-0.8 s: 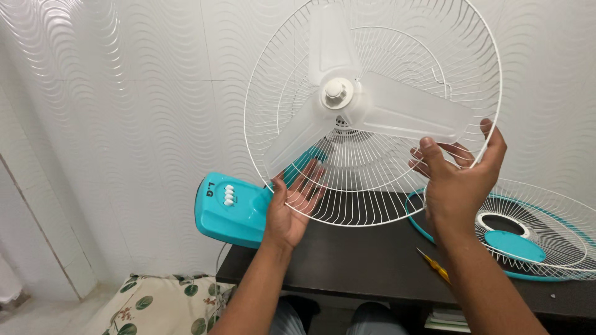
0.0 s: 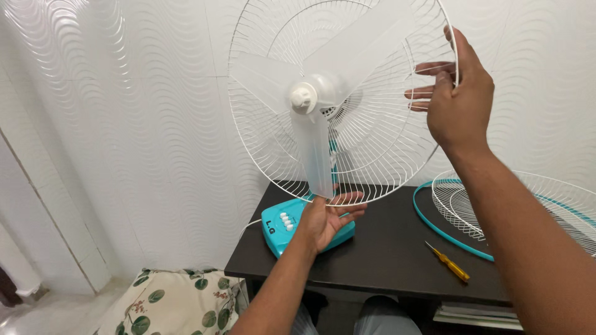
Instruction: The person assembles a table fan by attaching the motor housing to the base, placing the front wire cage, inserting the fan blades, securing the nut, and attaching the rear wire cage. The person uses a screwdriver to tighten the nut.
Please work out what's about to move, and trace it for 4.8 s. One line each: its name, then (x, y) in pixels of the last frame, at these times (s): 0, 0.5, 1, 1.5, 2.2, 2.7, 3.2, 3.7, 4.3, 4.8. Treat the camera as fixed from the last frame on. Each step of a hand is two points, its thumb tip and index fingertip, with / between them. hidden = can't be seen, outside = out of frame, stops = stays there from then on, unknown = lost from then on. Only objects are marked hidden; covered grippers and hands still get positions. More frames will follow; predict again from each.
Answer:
teal and white table fan: (331, 128) (320, 136) (327, 136) (332, 135) (351, 142) (340, 134) (337, 128) stops
left hand: (329, 185)/(338, 185) (273, 222)/(270, 219) (278, 224)/(271, 225) (281, 228)/(278, 219) (293, 218)/(284, 208) (300, 227)/(293, 219) (309, 234)/(305, 217) (310, 235)/(311, 219) (309, 228)/(300, 214) (305, 217)/(297, 213)
right hand: (444, 72)/(449, 27) (417, 90)/(428, 43) (294, 232)/(342, 206) (306, 264)/(314, 227) (346, 289)/(340, 244) (329, 258)/(327, 223) (332, 233)/(345, 207) (342, 230)/(342, 212) (336, 246)/(343, 225) (557, 244)/(583, 260)

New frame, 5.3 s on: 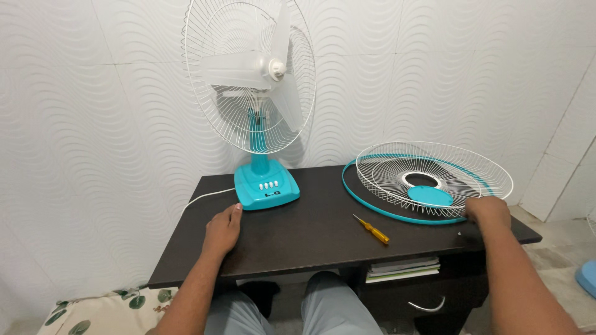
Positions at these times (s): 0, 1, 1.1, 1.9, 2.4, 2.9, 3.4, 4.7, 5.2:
white wire front cage: (426, 177) (335, 211) (312, 222) (260, 252) (260, 252) (269, 252) (277, 241) (232, 263) (223, 265)
round teal logo cap: (430, 196) (367, 233) (346, 244) (298, 252) (266, 232) (294, 231) (343, 204) (241, 237) (237, 240)
left hand: (238, 206)/(238, 206) (286, 215)/(283, 196) (304, 232)/(304, 206) (303, 275)/(311, 258) (247, 226)/(261, 229) (279, 258)/(275, 256) (320, 267)/(299, 245) (171, 242)/(207, 234) (191, 226)/(229, 217)
right hand: (466, 211)/(473, 215) (430, 222)/(424, 225) (405, 228)/(396, 225) (355, 243)/(368, 209) (269, 278)/(260, 215) (282, 258)/(296, 205) (330, 218)/(349, 174) (229, 279)/(244, 215) (243, 270)/(242, 220)

